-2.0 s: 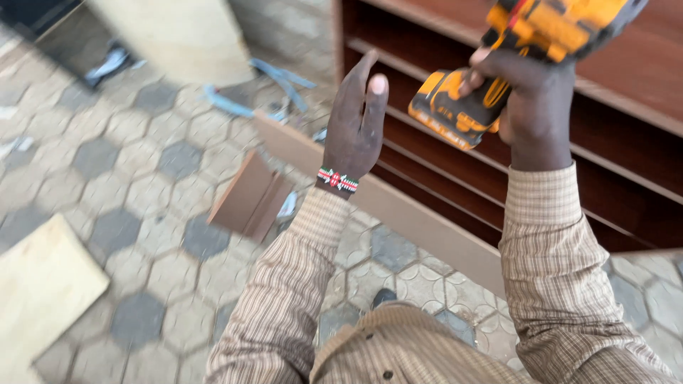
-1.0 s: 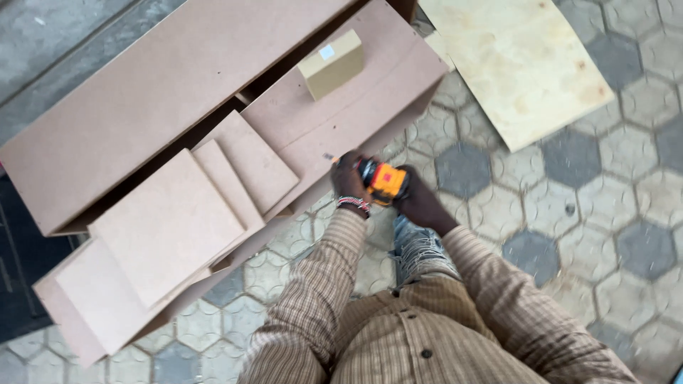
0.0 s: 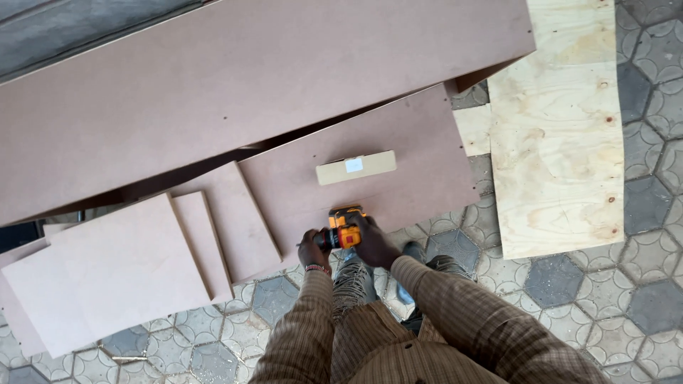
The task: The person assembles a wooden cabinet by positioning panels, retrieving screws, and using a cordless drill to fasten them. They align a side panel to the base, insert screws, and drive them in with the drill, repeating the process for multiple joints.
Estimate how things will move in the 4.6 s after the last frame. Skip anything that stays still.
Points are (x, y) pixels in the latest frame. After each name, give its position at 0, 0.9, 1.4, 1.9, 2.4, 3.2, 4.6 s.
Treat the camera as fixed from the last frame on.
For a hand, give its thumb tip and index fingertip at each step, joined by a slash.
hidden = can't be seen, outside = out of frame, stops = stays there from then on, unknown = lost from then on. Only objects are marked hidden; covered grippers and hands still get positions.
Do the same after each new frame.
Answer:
left hand: (327, 240)/(317, 229) (653, 51)/(631, 18) outside outside outside (568, 131)/(544, 151) outside
right hand: (354, 243)/(349, 222) (668, 65)/(679, 42) outside outside outside (558, 127)/(531, 142) outside

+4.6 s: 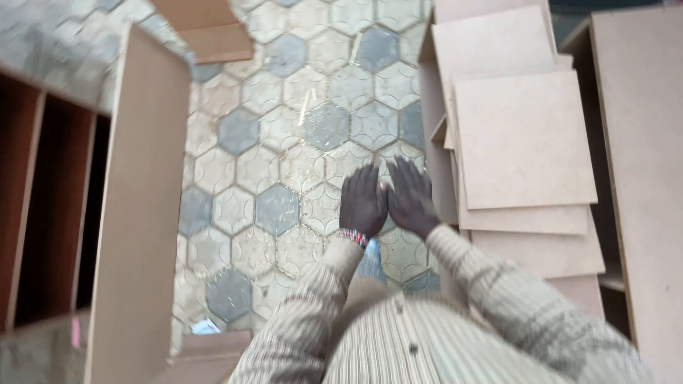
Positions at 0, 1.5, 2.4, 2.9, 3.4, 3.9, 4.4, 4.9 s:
open cardboard box of screws: hidden outside (596, 28) outside outside outside outside outside
left hand: (384, 176)/(379, 159) outside (581, 27)/(585, 28) outside outside outside (605, 30)/(628, 24) (583, 43)/(595, 45)
right hand: (387, 177)/(390, 153) outside outside outside outside (569, 1)/(575, 27) outside outside

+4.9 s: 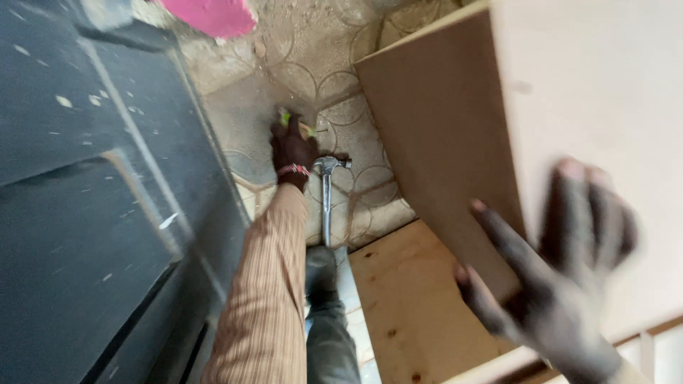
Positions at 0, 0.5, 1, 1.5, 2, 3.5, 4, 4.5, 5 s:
green-labelled plastic packet: (296, 124) (504, 378) outside outside outside outside outside outside outside
left hand: (308, 141)/(301, 118) (518, 380)/(469, 337) outside outside outside outside outside outside outside
right hand: (461, 264)/(481, 205) outside outside/(512, 374) outside outside outside outside outside outside

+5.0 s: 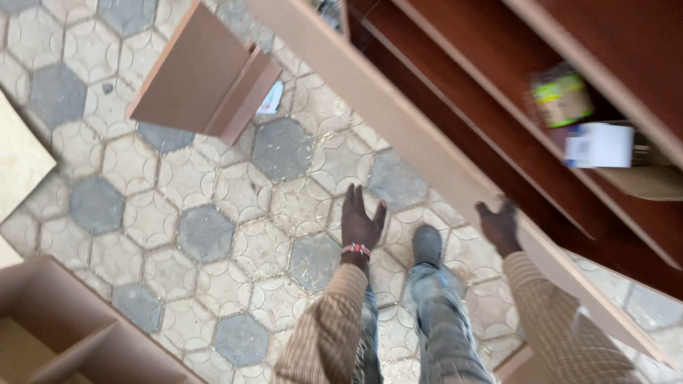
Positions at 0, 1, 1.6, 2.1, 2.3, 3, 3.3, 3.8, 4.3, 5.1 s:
long MDF board: (459, 179) (448, 179) (449, 169) (438, 189) (416, 210) (432, 339) (389, 321) (462, 318) (458, 321) (441, 324)
left hand: (384, 205)/(360, 186) (453, 156)/(448, 174) (437, 162)/(436, 174) (438, 203)/(436, 212) (415, 257)/(421, 238) outside/(360, 348) outside/(321, 345) (401, 365)/(397, 343) outside/(408, 363) outside/(391, 370)
right hand: (475, 196)/(497, 196) (493, 223)/(501, 208) (479, 231)/(480, 219) (502, 286)/(501, 257) (516, 369)/(532, 349) outside outside outside outside outside

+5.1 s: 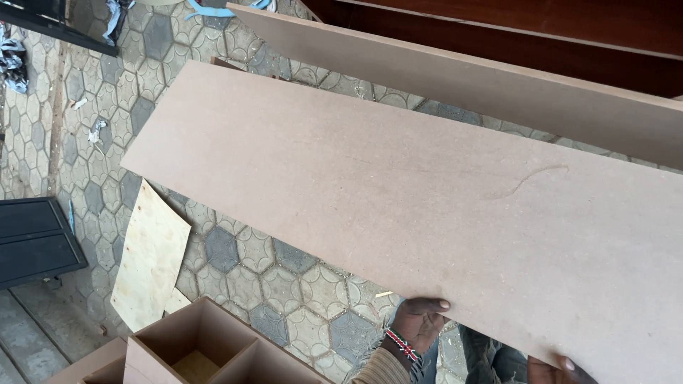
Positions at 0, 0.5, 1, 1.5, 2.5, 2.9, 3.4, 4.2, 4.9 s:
long MDF board: (480, 219) (457, 192) (450, 222) (467, 207) (532, 239) (525, 256) (519, 243) (470, 240) (438, 212)
left hand: (450, 306)/(442, 278) (416, 280)/(417, 275) (409, 283)/(407, 281) (499, 271)/(460, 282) outside outside outside outside outside
right hand: (565, 348)/(584, 317) (509, 311)/(522, 312) (593, 346)/(576, 320) (561, 350)/(564, 342) outside outside outside outside outside

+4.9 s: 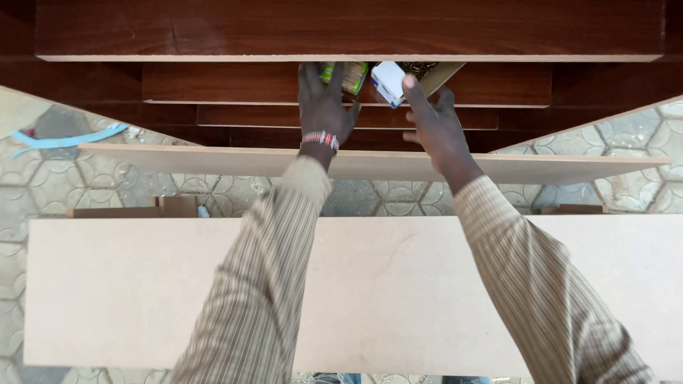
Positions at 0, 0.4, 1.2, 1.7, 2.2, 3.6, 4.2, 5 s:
orange and black cordless drill: hidden hidden hidden hidden outside outside (132, 358) (147, 338)
open cardboard box of screws: (411, 81) (415, 98) (181, 279) (169, 279) stops
green-labelled plastic packet: (346, 76) (321, 120) (139, 304) (124, 302) (112, 304) (112, 304) (112, 304) hidden
left hand: (359, 108)/(340, 64) (334, 138)/(321, 100) (167, 296)/(148, 308) (147, 303)/(137, 307) outside outside (130, 362)/(145, 336) (119, 293)/(124, 267)
right hand: (408, 84)/(438, 86) (417, 110)/(418, 115) (176, 282)/(199, 276) (158, 318)/(182, 326) outside outside (149, 383)/(144, 343) (142, 293)/(153, 285)

